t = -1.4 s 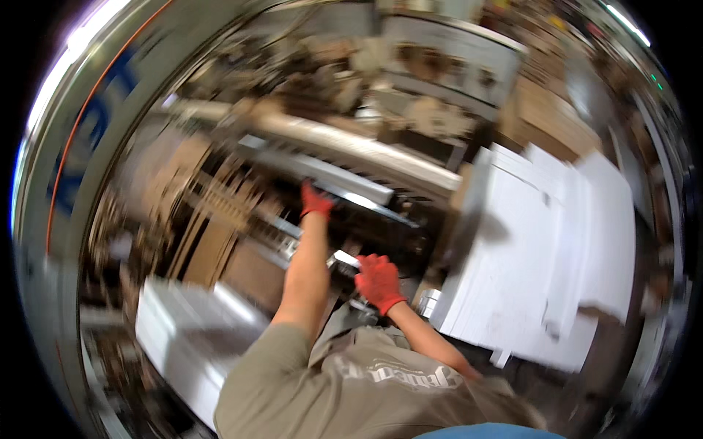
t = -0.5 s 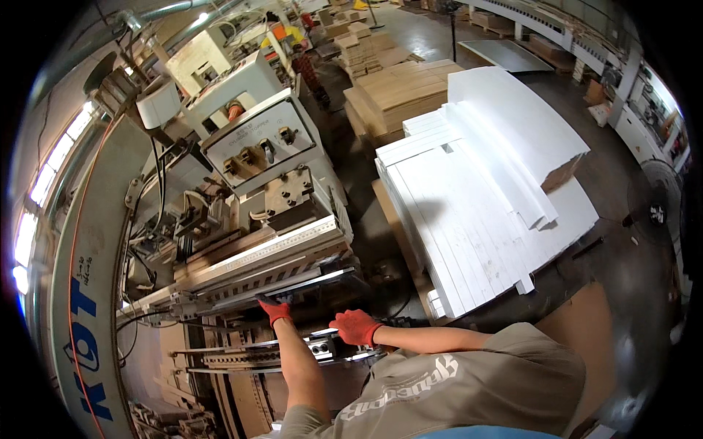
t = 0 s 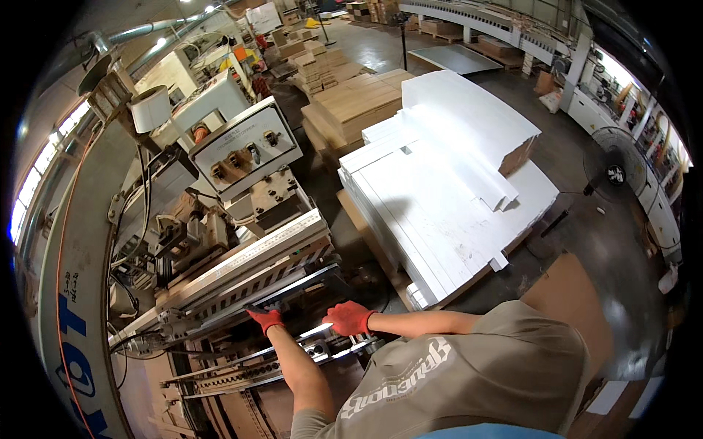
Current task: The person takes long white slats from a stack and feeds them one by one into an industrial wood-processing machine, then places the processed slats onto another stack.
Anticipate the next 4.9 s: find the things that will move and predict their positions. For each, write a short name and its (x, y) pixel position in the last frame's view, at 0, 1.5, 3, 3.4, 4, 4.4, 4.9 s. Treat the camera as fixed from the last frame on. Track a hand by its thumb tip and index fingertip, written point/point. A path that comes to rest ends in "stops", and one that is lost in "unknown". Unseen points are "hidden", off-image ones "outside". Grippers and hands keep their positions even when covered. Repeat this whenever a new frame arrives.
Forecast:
long white slat: (258, 294) (258, 294) (237, 366) (246, 401) outside outside outside
left hand: (243, 305)/(252, 295) (270, 320)/(279, 310) (289, 370)/(269, 371) (288, 401)/(262, 412) (299, 430)/outside (307, 437)/outside outside
right hand: (337, 326)/(328, 323) (301, 286)/(298, 278) (312, 374)/(298, 368) (321, 390)/(300, 386) unknown

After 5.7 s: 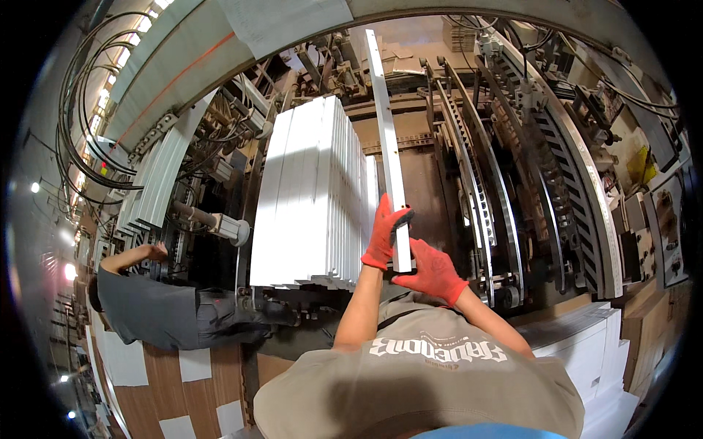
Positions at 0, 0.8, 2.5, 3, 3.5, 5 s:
long white slat: (389, 148) (397, 172) (367, 217) (374, 205) stops
long white slat: hidden hidden (556, 427) (556, 427) (544, 421) (560, 344)
left hand: (410, 210)/(405, 202) (402, 203)/(404, 190) (381, 262)/(369, 255) (427, 265)/(424, 265) (425, 311)/(427, 308) (533, 315)/(551, 307)
right hand: (403, 273)/(407, 248) (485, 266)/(492, 250) (479, 272)/(486, 262) (492, 303)/(503, 299) outside (584, 406)/(591, 400)

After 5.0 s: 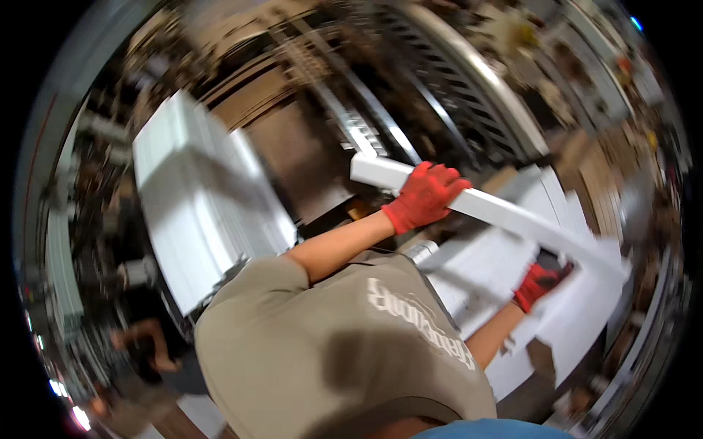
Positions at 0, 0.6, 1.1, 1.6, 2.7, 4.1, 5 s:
long white slat: (500, 213) (394, 128) (391, 80) (405, 76) (391, 80) (398, 79) (398, 79)
left hand: (449, 200)/(463, 184) (355, 95)/(364, 102) (379, 65)/(363, 57) (397, 63)/(376, 53) (383, 69)/(391, 76) (395, 71)/(399, 78) (385, 72)/(393, 77)
right hand: (564, 258)/(566, 249) (503, 225)/(505, 222) (467, 163)/(466, 159) (464, 148)/(457, 149) (398, 172)/(404, 165) (399, 165)/(406, 164) (393, 165)/(400, 161)

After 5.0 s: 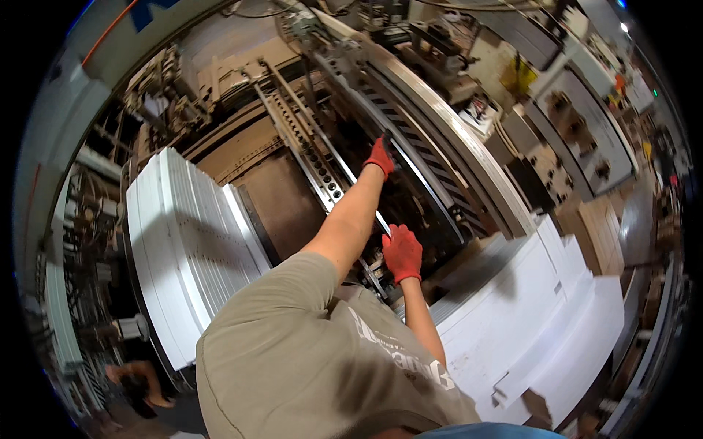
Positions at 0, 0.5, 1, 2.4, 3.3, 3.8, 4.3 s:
long white slat: (398, 138) (398, 138) (391, 132) (260, 206) (257, 235) (263, 239) (272, 232)
left hand: (385, 132)/(393, 137) (395, 147)/(400, 158) (399, 161)/(405, 176) (255, 239)/(264, 248) (288, 286)/(271, 285) (289, 305)/(287, 292) (289, 309)/(286, 295)
right hand: (384, 238)/(392, 234) (383, 230)/(392, 225) (420, 216)/(425, 216) (402, 242)/(411, 241) (406, 252)/(411, 252) (398, 246)/(408, 244) (401, 253)/(407, 252)

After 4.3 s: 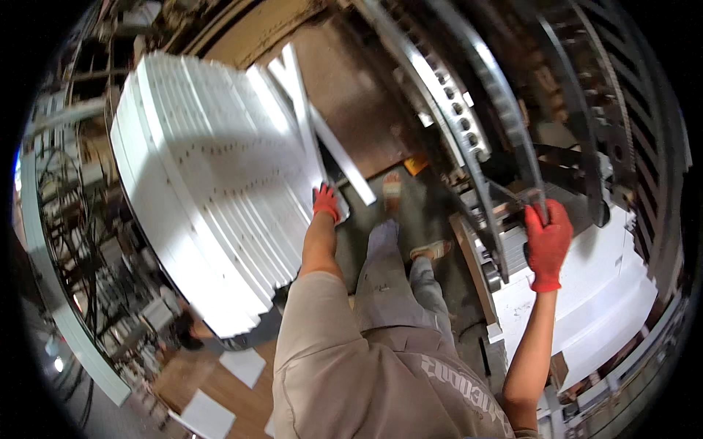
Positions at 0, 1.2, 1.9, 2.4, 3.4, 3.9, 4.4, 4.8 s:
long white slat: (328, 136) (328, 136) (328, 136) (313, 130) (295, 136) (287, 146) stops
long white slat: (304, 119) (300, 128) (285, 140) (290, 156) (290, 156) (290, 156) hidden hidden
left hand: (338, 216)/(333, 198) (337, 204)/(323, 197) (343, 200)/(325, 202) (368, 182)/(356, 190) (354, 200)/(335, 207) (358, 182)/(345, 175) (428, 159)/(420, 153) (523, 205)/(496, 180)
right hand: (533, 206)/(540, 203) (549, 209)/(552, 205) (561, 233)/(550, 207) (564, 260)/(565, 233) (568, 228)/(574, 215) (554, 195)/(559, 194) (554, 171)/(554, 169) (518, 261)/(514, 253)

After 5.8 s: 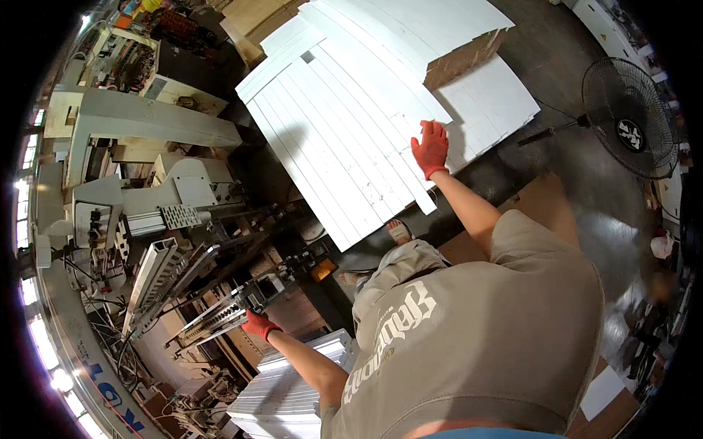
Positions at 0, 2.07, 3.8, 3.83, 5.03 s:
long white slat: (384, 77) (251, 259) (187, 266) (186, 264) (186, 251)
left hand: (246, 309)/(243, 315) (218, 352)/(215, 344) (186, 278)/(191, 270) (185, 277)/(190, 268) (186, 265)/(196, 253)
right hand: (414, 138)/(422, 125) (331, 93)/(326, 86) (209, 266)/(204, 251) (209, 265)/(204, 249) (238, 288)/(233, 281)

